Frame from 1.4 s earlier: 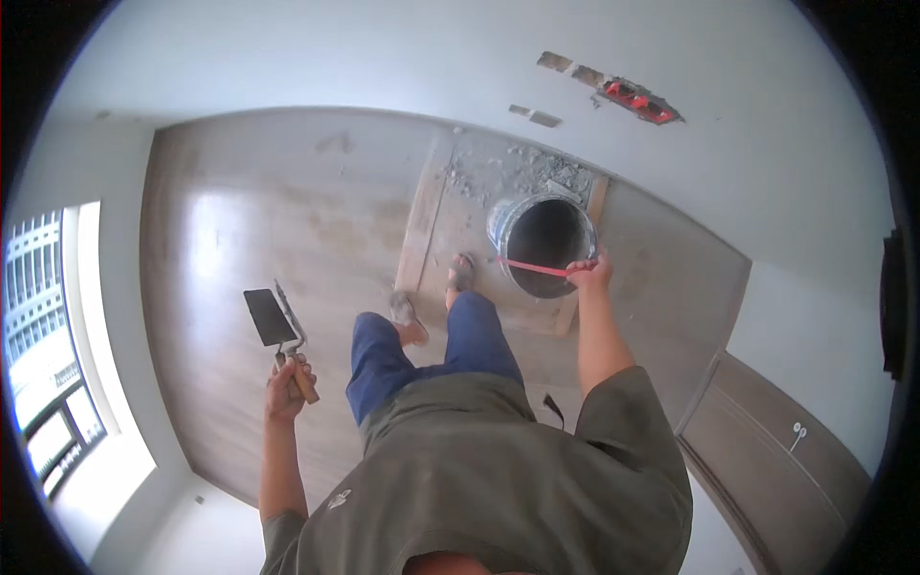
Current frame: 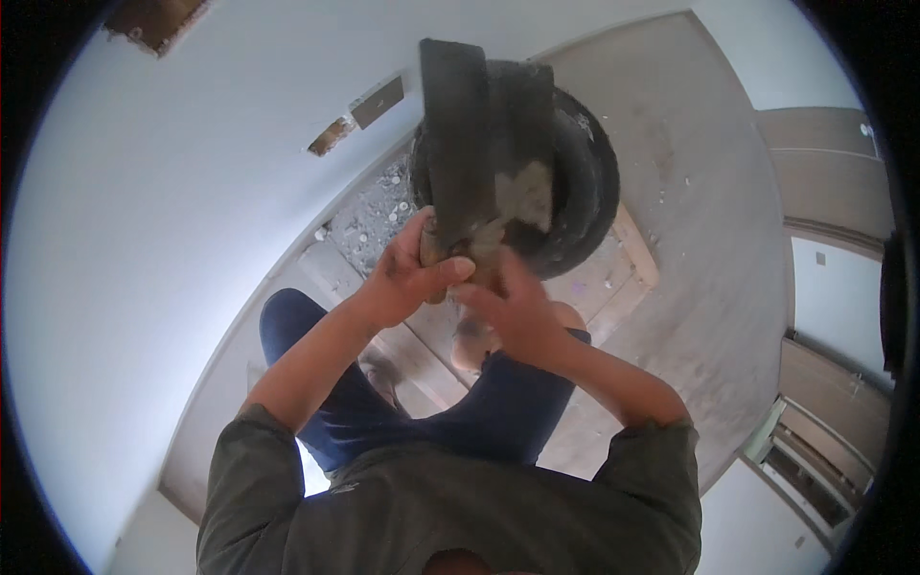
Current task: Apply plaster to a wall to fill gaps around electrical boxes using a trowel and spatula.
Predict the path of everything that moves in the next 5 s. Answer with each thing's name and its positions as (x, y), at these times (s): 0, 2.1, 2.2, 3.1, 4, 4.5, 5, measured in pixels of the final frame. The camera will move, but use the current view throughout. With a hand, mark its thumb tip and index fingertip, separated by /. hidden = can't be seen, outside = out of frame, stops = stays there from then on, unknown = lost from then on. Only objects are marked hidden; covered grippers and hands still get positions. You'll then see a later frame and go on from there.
wide-bladed trowel with wooden handle: (459, 144) (418, 138) (415, 137) (411, 142) (443, 141) (436, 141) (424, 144)
left hand: (464, 265)/(460, 220) (435, 221)/(436, 211) (434, 221)/(434, 210) (436, 223)/(433, 208) (453, 223)/(449, 206) (450, 227)/(445, 212) (442, 228)/(439, 212)
right hand: (465, 290)/(473, 255) (505, 158)/(504, 159) (499, 162)/(498, 162) (493, 208)/(490, 207) (512, 172)/(506, 166) (543, 199)/(545, 195) (520, 202)/(522, 199)

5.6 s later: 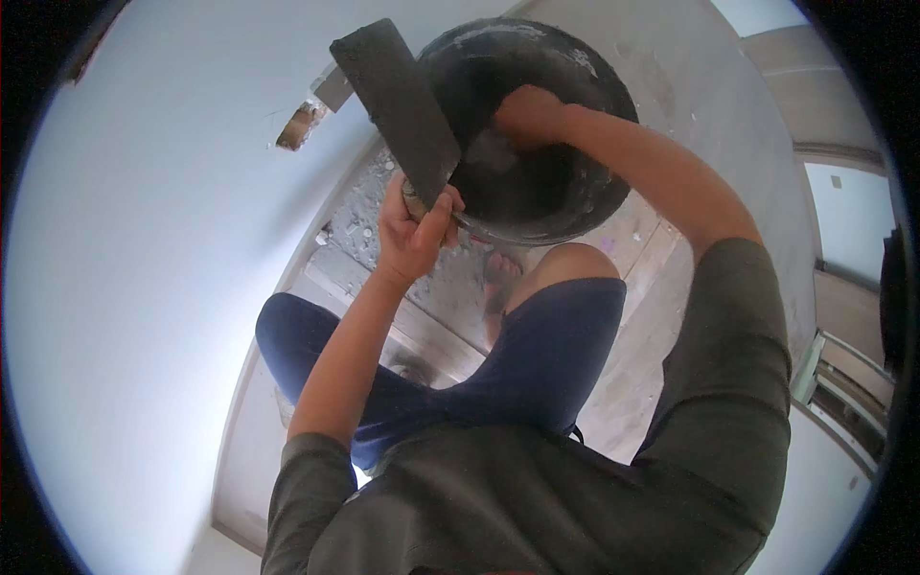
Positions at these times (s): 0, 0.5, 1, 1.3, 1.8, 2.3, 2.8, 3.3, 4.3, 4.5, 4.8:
wide-bladed trowel with wooden handle: (398, 112) (354, 141) (442, 128) (528, 96) (553, 49) (508, 53) (511, 32) (481, 27) (264, 3) (256, 6) (249, 17)
narrow-bladed trowel with wooden handle: (486, 158) (500, 137) (584, 109) (605, 95) (583, 95) (666, 87) (544, 114) (705, 121) (741, 15) outside outside
left hand: (445, 198)/(437, 179) (380, 242)/(381, 231) (447, 223)/(443, 230) (520, 208)/(509, 220) (544, 165)/(525, 184) (470, 163)/(451, 162) (460, 156)/(443, 153) (449, 147)/(463, 173) (516, 28)/(497, 19) outside outside
right hand: (520, 138)/(513, 129) (589, 148)/(602, 129) (628, 235)/(633, 219) (553, 215)/(587, 196) (526, 193)/(558, 182) (635, 212)/(611, 187) (576, 228)/(538, 214) (700, 240)/(680, 219) (759, 202)/(781, 160) (778, 169)/(798, 126) (758, 112)/(782, 75)

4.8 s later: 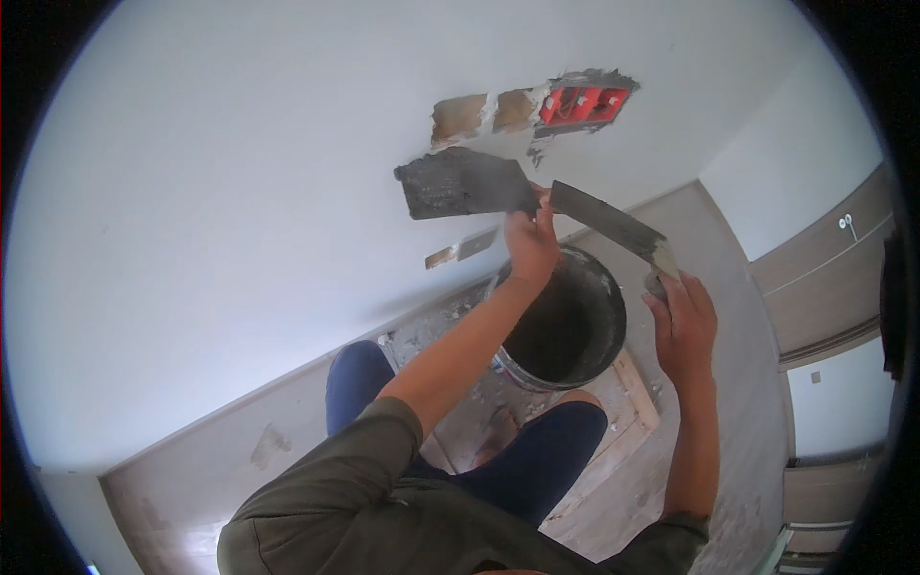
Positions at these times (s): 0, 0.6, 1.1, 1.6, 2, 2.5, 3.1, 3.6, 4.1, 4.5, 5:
wide-bladed trowel with wooden handle: (466, 185) (452, 172) (453, 170) (460, 164) (462, 166) (457, 166) (462, 170) (459, 172) stops
narrow-bladed trowel with wooden handle: (614, 224) (582, 202) (564, 185) (549, 119) (502, 76) (548, 98) (515, 113) (551, 81) (496, 91) (518, 58) (564, 184)
left hand: (544, 206)/(538, 195) (539, 177)/(538, 171) (532, 179)/(528, 168) (537, 170)/(526, 166) (536, 171)/(527, 168) (527, 178)/(533, 170) (524, 183)/(530, 179) (525, 183)/(531, 178) (528, 179)/(527, 176) (529, 177)/(525, 176) (521, 188)/(520, 182)
right hand: (652, 298)/(665, 279) (641, 268)/(650, 245) (629, 246)/(632, 218) (635, 143)/(640, 130) (577, 55)/(601, 54) (646, 150)/(655, 132) (597, 155)/(609, 144) (641, 135)/(647, 115) (582, 80)/(581, 58) (640, 53)/(617, 45) (633, 250)/(638, 221)

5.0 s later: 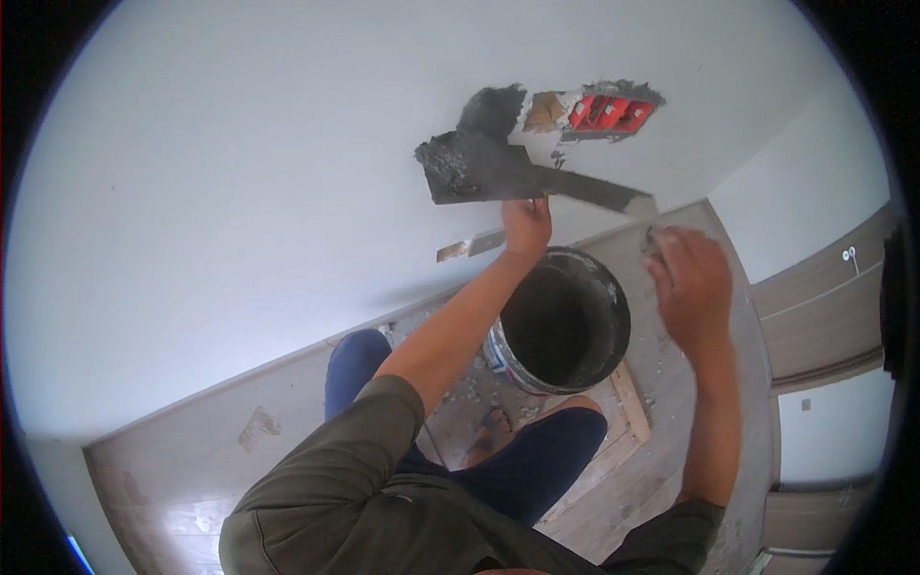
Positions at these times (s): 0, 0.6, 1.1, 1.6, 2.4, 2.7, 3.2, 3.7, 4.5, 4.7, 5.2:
wide-bladed trowel with wooden handle: (477, 170) (476, 168) (495, 176) (506, 172) (501, 167) (503, 170) (498, 171) (501, 171) (500, 172) (503, 176) (499, 186)
narrow-bladed trowel with wooden handle: (589, 190) (527, 198) (573, 201) (601, 159) (597, 81) (601, 104) (587, 82) (620, 150) (642, 103) (637, 185) (548, 238)
left hand: (540, 191)/(541, 185) (546, 189)/(546, 180) (550, 206)/(541, 204) (564, 194)/(571, 193) (567, 182)/(566, 180) (565, 181)/(566, 178) (561, 180)/(562, 180) (566, 179)/(566, 182) (563, 182)/(561, 187) (561, 191)/(557, 196) (543, 231)/(540, 210)
right hand: (650, 261)/(658, 233) (534, 269)/(553, 253) (557, 264)/(575, 253) (635, 229)/(646, 213) (690, 121)/(696, 108) (663, 159)/(670, 143) (677, 108)/(686, 106) (678, 197)/(687, 184) (708, 179)/(718, 160) (680, 247)/(696, 225) (563, 303)/(578, 283)

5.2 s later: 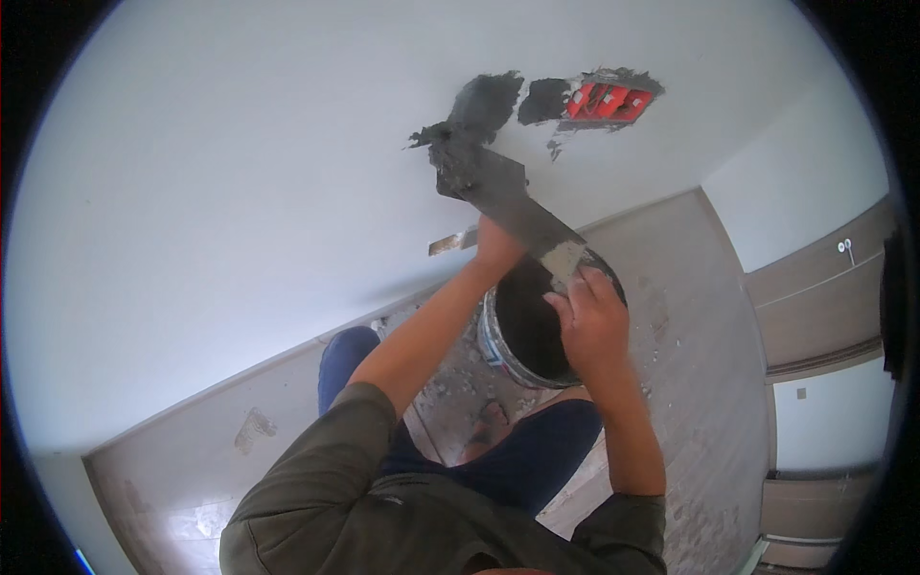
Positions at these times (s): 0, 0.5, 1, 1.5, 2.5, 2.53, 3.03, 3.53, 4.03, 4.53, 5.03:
wide-bladed trowel with wooden handle: (477, 172) (470, 185) (522, 154) (528, 157) (510, 189) (508, 194) (474, 242) (455, 270) (432, 287) (397, 295) (365, 322)
narrow-bladed trowel with wooden handle: (532, 227) (508, 195) (591, 137) (574, 59) (593, 65) (602, 70) (571, 66) (618, 58) (539, 161) (484, 174) (455, 150)
left hand: (526, 217)/(522, 196) (506, 234)/(507, 223) (549, 223)/(535, 201) (555, 232)/(542, 218) (540, 278)/(532, 256) (537, 281)/(529, 259) (501, 324)/(495, 313) (477, 350)/(476, 338) (456, 359)/(458, 349) (432, 369)/(433, 359) (401, 387)/(403, 373)
right hand: (550, 296)/(565, 274) (510, 279)/(526, 273) (628, 207)/(643, 198) (680, 67)/(686, 65) (680, 105)/(692, 102) (688, 118)/(701, 115) (653, 72)/(660, 65) (711, 108)/(717, 93) (592, 237)/(608, 221) (471, 226)/(443, 240) (436, 191)/(418, 223)

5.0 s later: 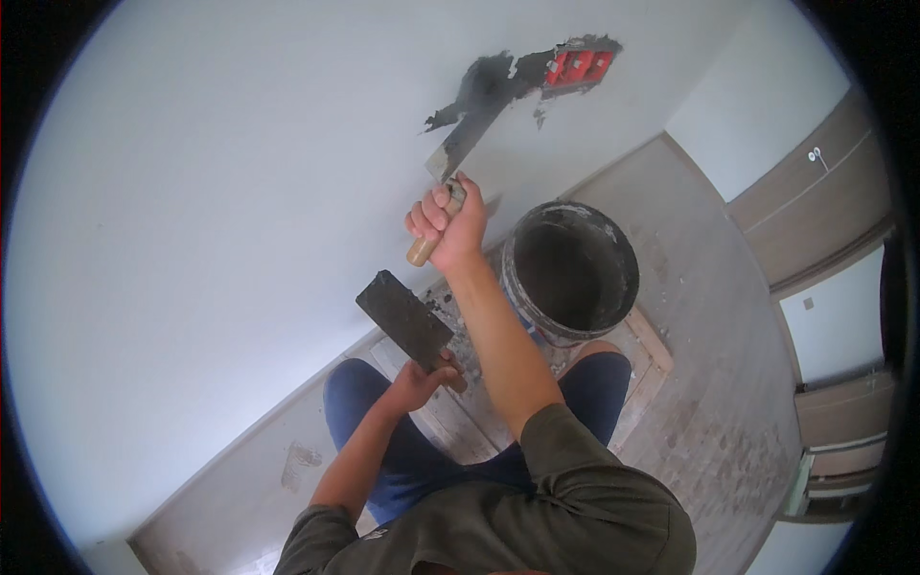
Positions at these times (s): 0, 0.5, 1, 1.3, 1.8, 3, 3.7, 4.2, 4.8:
wide-bladed trowel with wooden handle: (404, 318) (397, 324) (396, 324) (393, 324) (393, 323) (573, 239) (585, 229) (573, 212) (603, 221)
narrow-bladed trowel with wooden handle: (470, 132) (463, 126) (466, 115) (471, 107) (465, 110) (597, 254) (601, 226) (625, 213) (589, 216)
left hand: (452, 372)/(451, 359) (446, 375)/(444, 363) (445, 375)/(443, 365) (444, 375)/(443, 363) (445, 375)/(443, 363) (566, 301)/(559, 294) (588, 275)/(581, 270) (580, 270)/(573, 269) (625, 261)/(614, 260)
right hand: (459, 173)/(449, 204) (448, 169)/(440, 199) (453, 158)/(446, 189) (456, 155)/(453, 188) (452, 150)/(445, 187) (623, 274)/(612, 303) (627, 255)/(608, 266) (642, 282)/(627, 272) (597, 282)/(604, 265)

